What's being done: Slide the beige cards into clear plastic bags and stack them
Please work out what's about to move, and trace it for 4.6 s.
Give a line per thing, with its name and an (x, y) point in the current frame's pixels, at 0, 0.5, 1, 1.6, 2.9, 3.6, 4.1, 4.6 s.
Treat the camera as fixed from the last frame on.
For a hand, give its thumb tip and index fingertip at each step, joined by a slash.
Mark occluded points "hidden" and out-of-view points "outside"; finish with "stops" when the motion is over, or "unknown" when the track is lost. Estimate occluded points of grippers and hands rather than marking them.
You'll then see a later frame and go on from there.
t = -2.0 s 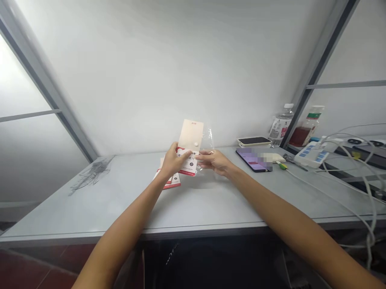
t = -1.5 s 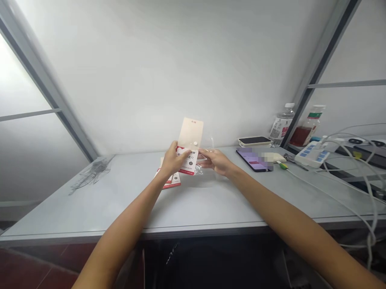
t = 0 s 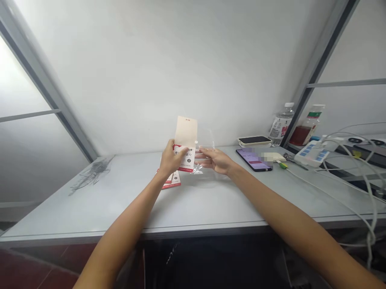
beige card with red and white label: (185, 144) (185, 144) (185, 144) (185, 144) (192, 147) (201, 158) (201, 148) (196, 154)
clear plastic snap bag: (204, 150) (205, 150) (205, 152) (206, 153) (202, 152) (199, 158) (198, 147) (196, 152)
left hand: (187, 149)/(182, 146) (187, 148)/(182, 146) (187, 149)/(182, 145) (186, 149)/(182, 142) (190, 150)/(192, 149) (195, 156)/(189, 160) (181, 141)/(191, 149) (191, 150)/(191, 157)
right hand: (199, 148)/(196, 152) (199, 148)/(195, 153) (202, 147)/(199, 154) (203, 147)/(197, 152) (199, 151)/(196, 152) (197, 152)/(194, 153) (199, 148)/(197, 154) (195, 155)/(193, 159)

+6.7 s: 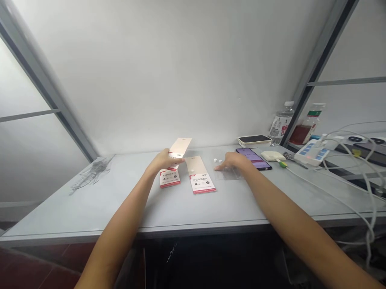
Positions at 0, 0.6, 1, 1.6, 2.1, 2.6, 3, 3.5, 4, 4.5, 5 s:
beige card with red and white label: (177, 153) (179, 152) (181, 150) (193, 138) (201, 141) (203, 148) (185, 141) (174, 138) (170, 136) (175, 137) (168, 134)
clear plastic snap bag: (225, 166) (226, 166) (224, 155) hidden hidden hidden (210, 130) (203, 139) (200, 131) stops
left hand: (183, 161)/(174, 156) (187, 163)/(178, 155) (190, 158)/(181, 152) (207, 160)/(194, 144) (211, 168)/(196, 154) (213, 171)/(199, 159) (196, 155)/(183, 150) (187, 149)/(173, 148) (185, 147)/(172, 146) (189, 149)/(177, 148) (183, 145)/(170, 144)
right hand: (215, 170)/(225, 164) (218, 170)/(228, 166) (216, 161)/(219, 155) (200, 153)/(200, 150) (205, 145)/(201, 146) (206, 145)/(201, 147) (207, 138)/(204, 134) (207, 138)/(200, 136) (195, 150)/(192, 141) (192, 154)/(192, 149) (193, 154)/(194, 147)

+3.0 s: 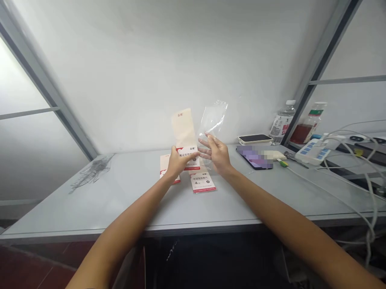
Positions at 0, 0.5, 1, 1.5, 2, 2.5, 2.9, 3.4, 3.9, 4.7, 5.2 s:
beige card with red and white label: (186, 140) (175, 137) (171, 134) (177, 136) (169, 133) (169, 130) (168, 130) (165, 128) (168, 132) (172, 133) (179, 133)
clear plastic snap bag: (211, 128) (204, 138) (202, 130) (202, 129) (204, 130) (204, 131) (202, 131) (204, 130) (207, 131) (210, 129) (207, 128)
left hand: (197, 154)/(184, 149) (188, 148)/(174, 147) (186, 146)/(173, 145) (190, 148)/(178, 146) (184, 143)/(171, 142) (185, 144)/(172, 144) (184, 143)/(170, 143) (181, 142)/(168, 141) (181, 143)/(169, 143) (185, 144)/(172, 144) (184, 144)/(178, 144)
right hand: (209, 137)/(205, 133) (209, 137)/(201, 135) (196, 149)/(193, 140) (193, 152)/(192, 148) (194, 153)/(195, 146) (195, 151)/(195, 150) (195, 152)/(196, 153) (196, 149)/(197, 152) (197, 150)/(196, 150) (197, 148)/(196, 146) (199, 146)/(194, 141)

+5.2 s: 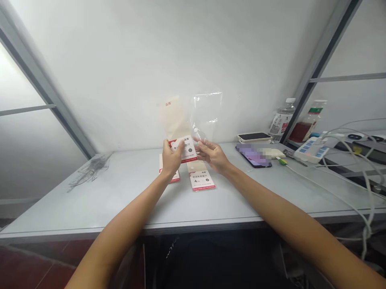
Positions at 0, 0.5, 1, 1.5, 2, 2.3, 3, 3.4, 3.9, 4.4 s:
beige card with red and white label: (179, 131) (185, 131) (187, 135) (183, 148) (185, 160) (185, 159) (193, 149) (198, 149) (199, 146) (196, 150)
clear plastic snap bag: (206, 125) (207, 124) (209, 126) (198, 135) (201, 150) (196, 152) (196, 148) (198, 147) (196, 145) (196, 150)
left hand: (183, 142)/(178, 142) (181, 139)/(184, 144) (184, 138)/(183, 148) (174, 133)/(181, 139) (182, 139)/(181, 140) (179, 136)/(182, 141) (188, 144)/(184, 148) (192, 150)/(185, 155) (177, 135)/(187, 148) (191, 144)/(192, 155)
right hand: (199, 144)/(193, 139) (201, 142)/(196, 138) (204, 142)/(205, 126) (200, 151)/(196, 134) (197, 155)/(191, 145) (194, 153)/(193, 155) (196, 147)/(194, 151) (198, 146)/(195, 151) (198, 145)/(196, 150) (194, 152)/(196, 158)

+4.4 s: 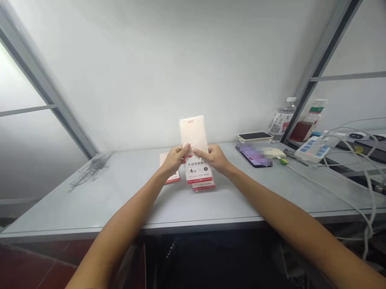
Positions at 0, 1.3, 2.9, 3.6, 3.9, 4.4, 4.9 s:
beige card with red and white label: (196, 150) (194, 162) (207, 174) stops
beige card with red and white label: (169, 170) (169, 170) (166, 161) (190, 154) (195, 148) (189, 144) (186, 139)
clear plastic snap bag: (196, 149) (194, 162) (207, 174) stops
left hand: (191, 144)/(193, 155) (190, 152)/(186, 165) (170, 165)/(162, 163) (186, 152)/(185, 158) (189, 147)/(185, 156) (185, 144)/(185, 149) (182, 140)/(182, 142)
right hand: (194, 152)/(196, 158) (199, 156)/(204, 159) unknown

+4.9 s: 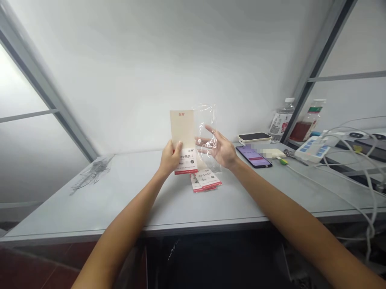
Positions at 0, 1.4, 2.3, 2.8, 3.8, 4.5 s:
beige card with red and white label: (184, 142) (185, 144) (189, 148) (198, 149) (200, 149) (197, 154)
clear plastic snap bag: (207, 138) (206, 138) (198, 145) (203, 148) (200, 147) (197, 153)
left hand: (182, 142)/(182, 144) (181, 143)/(182, 146) (183, 143)/(186, 149) (189, 152)/(194, 150) (190, 147)/(190, 154) (193, 149)/(193, 155)
right hand: (217, 130)/(205, 126) (205, 140)/(205, 127) (198, 144)/(196, 145) (207, 139)/(205, 142) (198, 148)/(196, 149) (197, 151)/(195, 156)

